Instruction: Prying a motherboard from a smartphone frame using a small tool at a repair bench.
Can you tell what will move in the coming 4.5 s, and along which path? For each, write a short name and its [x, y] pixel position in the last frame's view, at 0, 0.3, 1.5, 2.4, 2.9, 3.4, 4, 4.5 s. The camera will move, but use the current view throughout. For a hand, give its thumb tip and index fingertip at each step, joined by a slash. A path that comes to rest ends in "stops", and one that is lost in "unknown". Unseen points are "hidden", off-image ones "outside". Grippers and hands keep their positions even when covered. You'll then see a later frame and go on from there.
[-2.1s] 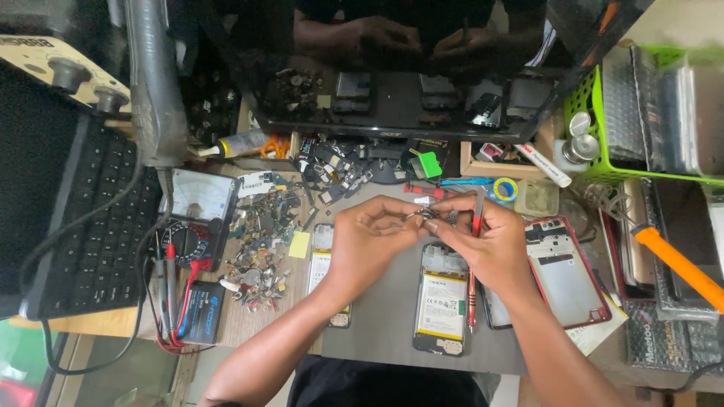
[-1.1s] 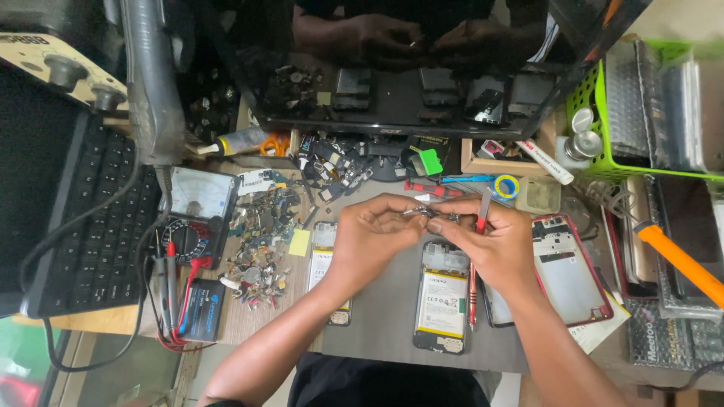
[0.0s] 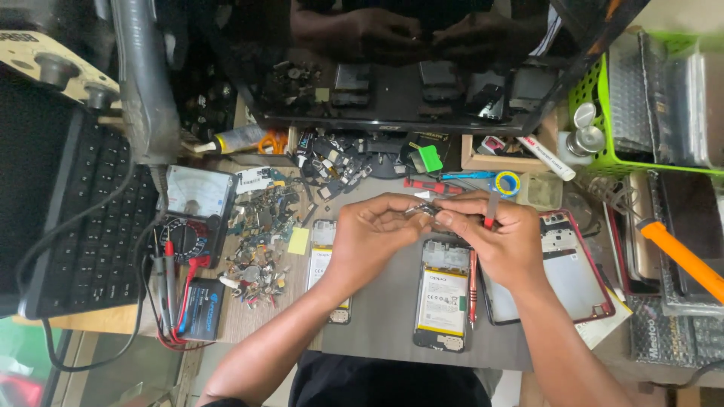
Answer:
small phone motherboard: [424, 209] [423, 211] [431, 220] [446, 240] [437, 241] [432, 226] [436, 218] [391, 293]
thin metal pry tool with red grip: [490, 217] [489, 220] [482, 221] [498, 219] [486, 219] [480, 214] [488, 209] [420, 200]
left hand: [426, 228]/[425, 210] [425, 229]/[422, 211] [439, 239]/[436, 215] [432, 250]/[436, 243] [424, 250]/[427, 248] [429, 235]/[423, 231] [421, 230]/[427, 217] [384, 300]/[385, 287]
right hand: [444, 217]/[442, 207] [444, 217]/[442, 208] [440, 215]/[434, 210] [467, 238]/[465, 229] [456, 230]/[459, 228] [450, 226]/[447, 216] [460, 221]/[460, 209] [430, 213]/[423, 199]

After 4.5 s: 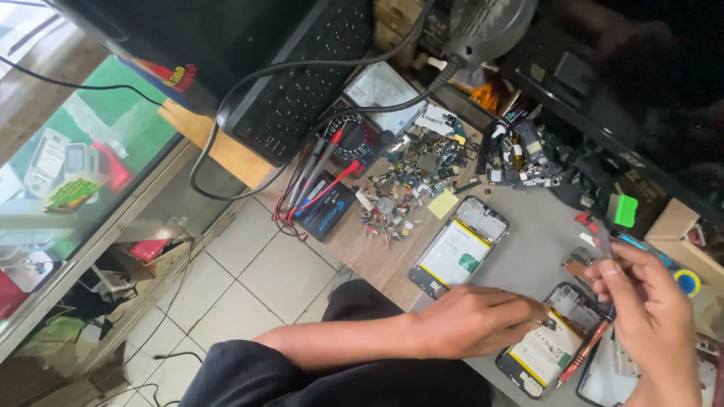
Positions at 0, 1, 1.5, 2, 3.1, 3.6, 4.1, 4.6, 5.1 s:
small phone motherboard: [545, 322] [486, 327] [475, 322] [488, 323] [484, 267] [474, 243] [481, 236] [486, 243] [490, 246]
thin metal pry tool with red grip: [605, 249] [549, 238] [522, 233] stops
left hand: [531, 323]/[541, 312] [484, 332]/[487, 318] [471, 324]/[472, 310] [481, 325]/[482, 311] [472, 265]/[462, 257] [457, 247]/[447, 241] [471, 232]/[464, 222] [485, 245]/[477, 223] [492, 260]/[480, 225]
right hand: [610, 268]/[603, 249] [411, 184]/[412, 174] [392, 168]/[402, 165] [398, 166]/[397, 161] [451, 177]/[452, 164] [448, 185]/[446, 174] [511, 237]/[509, 221] [515, 249]/[510, 234] [517, 256]/[513, 239]

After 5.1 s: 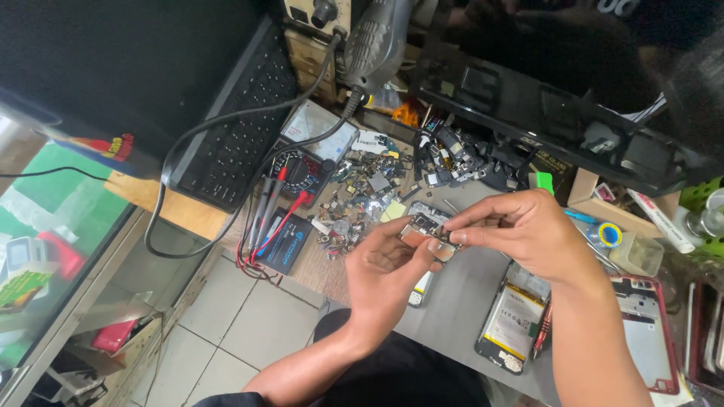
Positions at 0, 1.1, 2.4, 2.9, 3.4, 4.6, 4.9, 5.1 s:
small phone motherboard: [430, 236] [407, 287] [417, 298] [415, 297] [416, 296] stops
round silver coin cell: hidden [337, 222] [337, 222] [343, 204] hidden hidden [352, 201] [352, 201]
left hand: [431, 246]/[417, 220] [416, 291]/[420, 268] [415, 301]/[429, 288] [414, 302]/[428, 287] [415, 304]/[428, 286] [411, 299]/[424, 285] stops
right hand: [455, 239]/[449, 226] [376, 220]/[368, 212] [362, 215]/[352, 211] [354, 202]/[341, 201] [347, 217]/[344, 211] [356, 223]/[344, 214] [366, 227]/[339, 210] [367, 217]/[356, 191]

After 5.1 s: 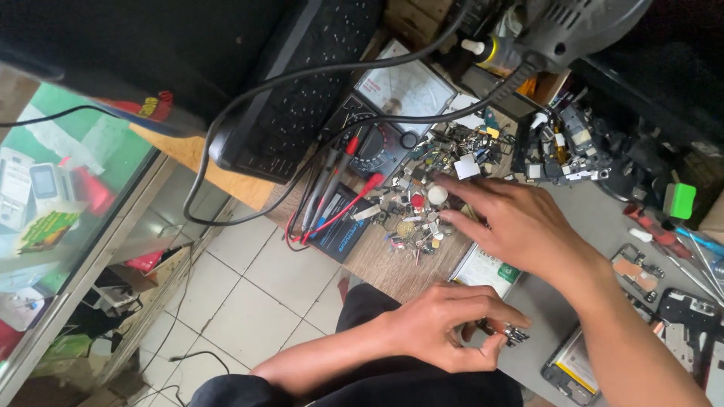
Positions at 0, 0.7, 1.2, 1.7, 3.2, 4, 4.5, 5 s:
small phone motherboard: [506, 331] [506, 326] [505, 322] [506, 320] [508, 321] [506, 315] [522, 316] [520, 320]
white printed card: [467, 110] [467, 110] [467, 110] [467, 110] [467, 110] [455, 115] [453, 114] [462, 113]
left hand: [504, 338]/[522, 324] [507, 331]/[525, 317] [508, 328]/[524, 312] [506, 327]/[523, 308] [510, 326]/[523, 309] [513, 320]/[520, 310] [532, 324]/[525, 311] [526, 329]/[527, 312]
right hand: [448, 215]/[436, 177] [447, 204]/[443, 148] [453, 209]/[455, 147] [463, 195]/[460, 139] [489, 210]/[470, 175] [467, 146]/[472, 142] [457, 141]/[483, 129] [462, 152]/[468, 152]

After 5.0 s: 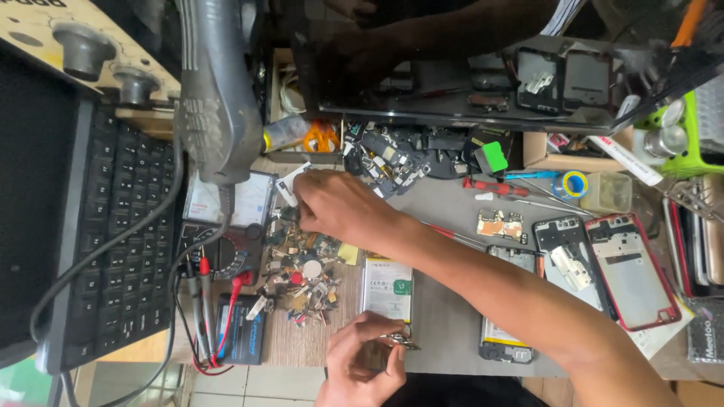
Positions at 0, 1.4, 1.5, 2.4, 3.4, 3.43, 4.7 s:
small phone motherboard: [398, 340] [399, 340] [401, 339] [393, 346] [385, 350] [386, 349] [392, 351]
white printed card: [292, 183] [301, 183] [301, 183] [301, 183] hidden hidden [310, 178]
left hand: [404, 347]/[403, 328] [404, 349]/[403, 326] [404, 348]/[403, 326] [396, 352]/[397, 329] [387, 355]/[390, 336] [387, 356]/[390, 336] [396, 358]/[395, 335]
right hand: [310, 212]/[311, 212] [478, 171]/[467, 162] [488, 169]/[480, 159] [308, 223]/[302, 201] [313, 188]/[311, 180] [316, 190]/[315, 184] [313, 172]/[306, 161]

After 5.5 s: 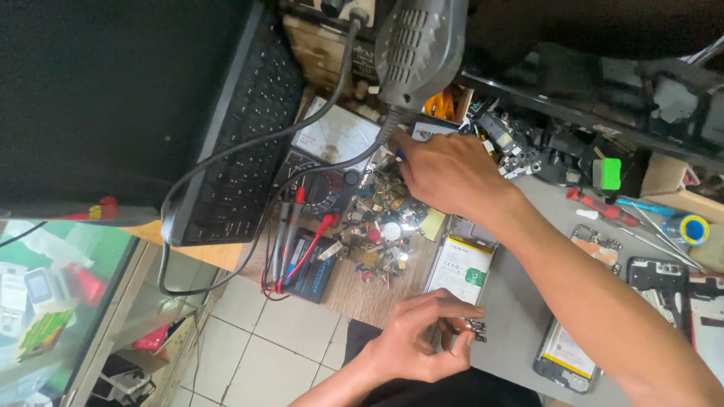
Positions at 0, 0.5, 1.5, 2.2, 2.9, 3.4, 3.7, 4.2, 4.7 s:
right hand: [406, 161]/[401, 140] [417, 168]/[380, 154] [432, 174]/[396, 163] [479, 209]/[443, 175] [434, 177]/[423, 164] [438, 158]/[430, 167] [422, 173]/[416, 154] [425, 172]/[408, 165] [422, 180]/[407, 164]

